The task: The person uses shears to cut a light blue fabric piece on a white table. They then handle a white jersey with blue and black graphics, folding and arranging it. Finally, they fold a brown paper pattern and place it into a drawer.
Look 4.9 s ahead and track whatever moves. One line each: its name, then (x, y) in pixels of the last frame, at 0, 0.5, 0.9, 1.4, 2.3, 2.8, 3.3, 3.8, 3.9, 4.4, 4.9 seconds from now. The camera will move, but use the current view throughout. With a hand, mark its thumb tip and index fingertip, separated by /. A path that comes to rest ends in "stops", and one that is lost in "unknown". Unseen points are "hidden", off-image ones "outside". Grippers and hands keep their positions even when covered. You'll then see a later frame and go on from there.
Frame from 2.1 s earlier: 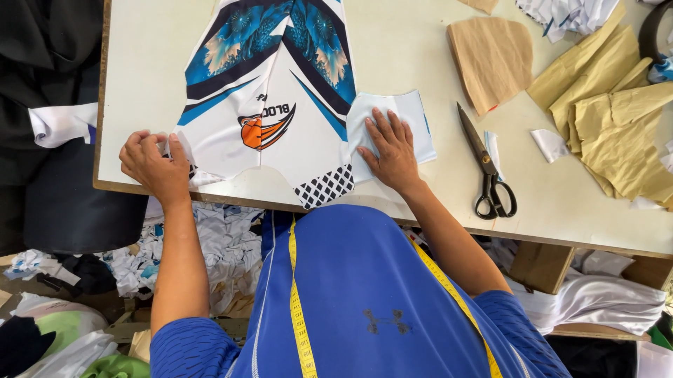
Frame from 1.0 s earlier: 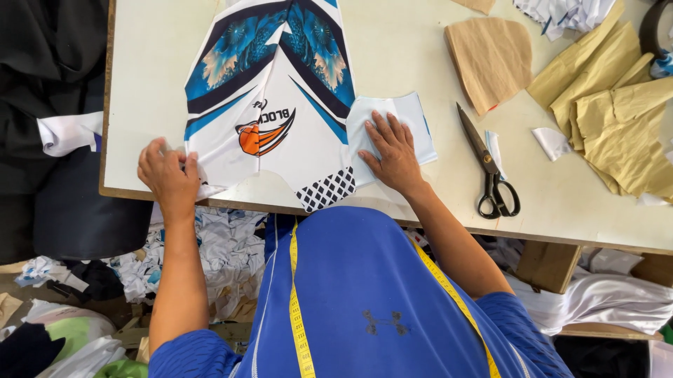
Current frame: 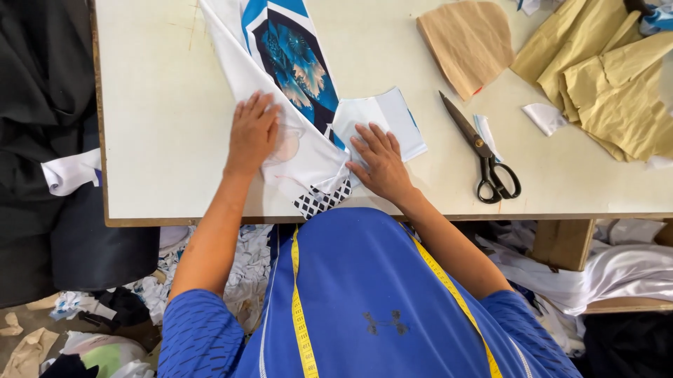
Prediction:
white jersey panel with blue graphics and basketball logo: (289, 105) (252, 136) (269, 168) (295, 121) stops
white jersey panel with number and diamond pattern: hidden hidden hidden outside (188, 65) (168, 65) (356, 165) (360, 165) (359, 177) (237, 232) (296, 136)
bunch of light blue fabric pieces: (381, 128) (409, 111) (390, 120) (427, 111) (430, 117) stops
left hand: (277, 119)/(279, 107) (255, 162)/(249, 152) (271, 162)/(257, 134) (253, 48)/(245, 51) (222, 124)/(219, 116) (150, 50)/(159, 56) (297, 176)/(296, 171) (270, 190)/(255, 207) (269, 204)/(252, 217) (185, 225)/(172, 235) (131, 161)/(136, 171)
right hand: (345, 164)/(349, 138) (370, 133)/(387, 105) (329, 161)/(322, 126) (373, 119)/(370, 101) (358, 156)/(361, 138) (366, 168)/(367, 149) (372, 161)/(355, 153) (404, 159)/(399, 154) (398, 160)/(396, 159) (326, 244)/(308, 219) (425, 98)/(428, 69)

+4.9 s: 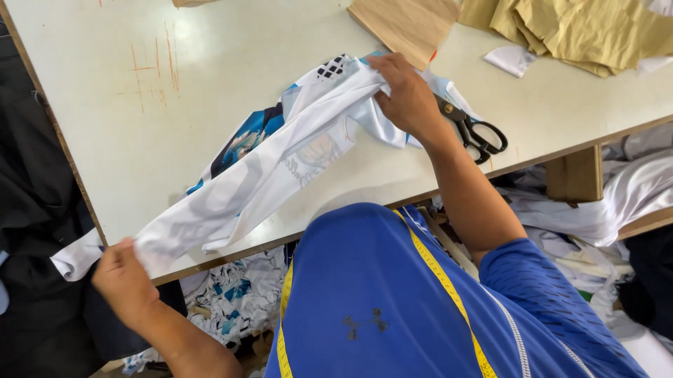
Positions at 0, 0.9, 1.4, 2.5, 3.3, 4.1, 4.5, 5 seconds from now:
white jersey panel with blue graphics and basketball logo: (252, 136) (158, 162) (183, 166) stops
white jersey panel with number and diamond pattern: (258, 173) (184, 170) (177, 160) (177, 160) (177, 160) (177, 160) (184, 173) (250, 160)
bunch of light blue fabric pieces: (387, 121) (344, 130) (330, 138) (333, 134) (342, 136) (355, 139) (349, 139) (349, 139)
left hand: (129, 236)/(136, 244) (216, 136)/(189, 117) (347, 153)/(338, 145) (356, 159)/(362, 141) (291, 149)/(286, 152) (234, 184)/(223, 169) (143, 268)/(143, 274) (247, 220)/(247, 212)
right hand: (374, 91)/(367, 63) (332, 171)/(328, 147) (381, 133)/(388, 133) (386, 132)/(387, 125) (374, 151)/(378, 141) (376, 152)/(373, 124) (348, 163)/(345, 141) (303, 192)/(290, 166)

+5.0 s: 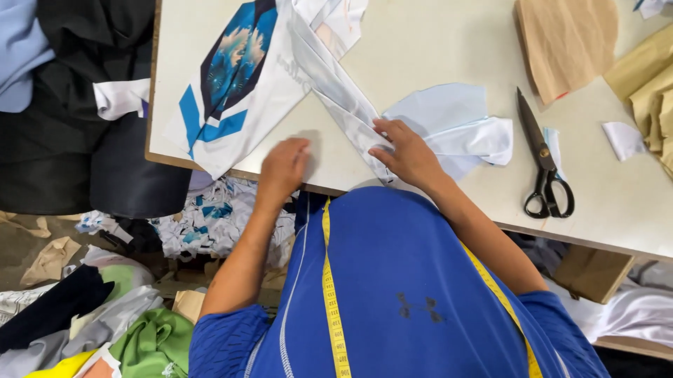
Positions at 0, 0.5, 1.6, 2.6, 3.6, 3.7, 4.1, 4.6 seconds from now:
white jersey panel with number and diamond pattern: (336, 94) (344, 95) (334, 95) (338, 148) (220, 177) (207, 155) (273, 79) (275, 70)
left hand: (306, 150)/(308, 143) (374, 163)/(371, 158) (343, 145)/(334, 171) (295, 115)/(292, 141) (145, 213)/(140, 164) (185, 201)/(116, 157) (181, 155)/(162, 136) (378, 149)/(385, 141)
right hand: (373, 152)/(375, 122) (369, 141)/(375, 127) (367, 156)/(369, 127) (374, 160)/(371, 136) (368, 176)/(361, 164) (378, 146)/(368, 132) (387, 33)/outside (489, 143)/(498, 121)

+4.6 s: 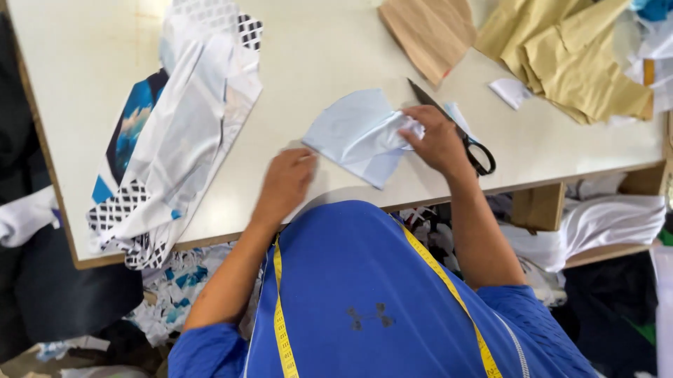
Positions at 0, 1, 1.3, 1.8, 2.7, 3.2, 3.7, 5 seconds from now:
bunch of light blue fabric pieces: (363, 134) (338, 138) (334, 131) (310, 120) (311, 125) (302, 137) (299, 139) (305, 154)
white fabric strip with purple trim: (28, 215) (28, 215) (28, 215) (28, 215) (28, 215) (28, 215) (28, 215) (46, 211)
black tailor's shears: (463, 136) (463, 136) (463, 136) (463, 136) (467, 117) (450, 103) stops
small white and light blue fabric offcut: (457, 116) (457, 116) (457, 116) (457, 116) (463, 105) outside hidden hidden
left hand: (308, 171)/(311, 162) (308, 139)/(310, 128) (279, 114)/(285, 98) (290, 142)/(285, 135) (297, 143)/(289, 136) (302, 157)/(299, 164) (296, 166)/(298, 170) outside
right hand: (402, 132)/(402, 111) (371, 163)/(357, 149) (358, 153)/(345, 145) (320, 144)/(320, 130) (458, 126)/(462, 111) outside outside (359, 151)/(357, 131)

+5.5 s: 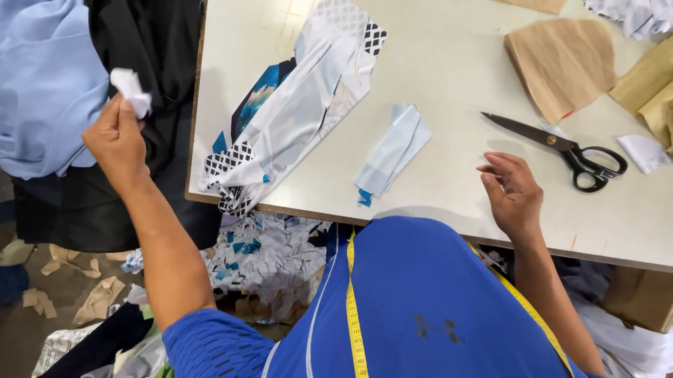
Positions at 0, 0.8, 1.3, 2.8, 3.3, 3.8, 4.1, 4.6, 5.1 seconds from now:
bunch of light blue fabric pieces: (392, 154) (392, 154) (392, 154) (398, 147) (368, 154) (364, 164) (395, 148) (440, 170) (440, 170)
white fabric strip with purple trim: (131, 92) (345, 78) (411, 126) (521, 104) (521, 104) (521, 104) (476, 119) (463, 98) (453, 141)
white fabric strip with purple trim: hidden hidden hidden (524, 166) (583, 178) (654, 184) (642, 184) stops
left hand: (125, 104)/(132, 91) (318, 89)/(313, 89) (416, 133)/(417, 136) (389, 151)/(368, 129) (352, 154)/(352, 147) (349, 162)/(350, 157) (372, 149)/(372, 140) (407, 138)/(421, 117) (395, 152)/(388, 151)
right hand: (486, 175)/(489, 158) (444, 164)/(443, 148) (459, 136)/(462, 109) outside (488, 157)/(504, 138) (634, 172)/(634, 164) (416, 158)/(421, 140) (453, 188)/(457, 182) (449, 208)/(443, 201)

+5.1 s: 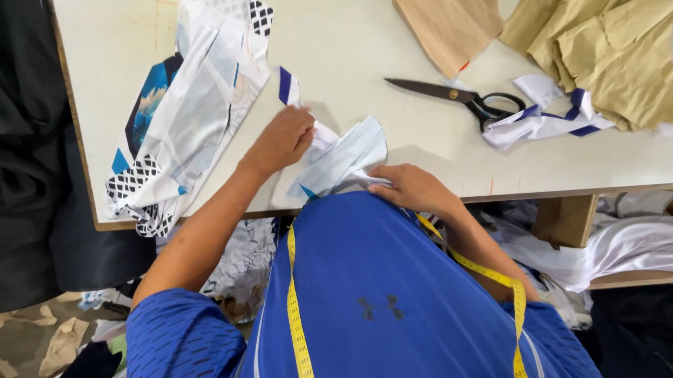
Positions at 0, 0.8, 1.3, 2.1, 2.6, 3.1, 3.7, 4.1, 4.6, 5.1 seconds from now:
white jersey panel with blue graphics and basketball logo: (150, 103) (150, 103) (150, 103) (150, 103) (150, 103) (150, 103) (150, 103) (157, 91) (194, 121) (376, 137)
white jersey panel with number and diamond pattern: (195, 110) (195, 110) (195, 110) (195, 110) (195, 110) (195, 110) (195, 110) (200, 96) (184, 130) (364, 165)
bunch of light blue fabric pieces: (345, 158) (357, 179) (326, 155) (320, 165) (321, 171) (317, 177) (329, 130) (329, 128) (294, 121) (311, 137)
white fabric strip with purple trim: (316, 131) (320, 158) (317, 142) (325, 164) (319, 163) (324, 174) (331, 129) (321, 135) (279, 133) (272, 135)
left hand: (314, 135)/(307, 135) (325, 152)/(330, 158) (322, 156)/(321, 154) (316, 159)/(324, 158) (311, 156)/(317, 164) (250, 208)/(235, 219) (275, 154)/(259, 169) (194, 130)/(130, 107) (168, 165)/(166, 157) (316, 238)/(315, 202)
right hand: (370, 185)/(366, 178) (355, 106)/(356, 94) (343, 138)/(350, 148) (342, 164)/(342, 170) (338, 158)/(339, 162) (410, 142)/(403, 140) (406, 98)/(402, 94) (388, 129)/(381, 113) (295, 150)/(290, 135) (410, 52)/(407, 47)

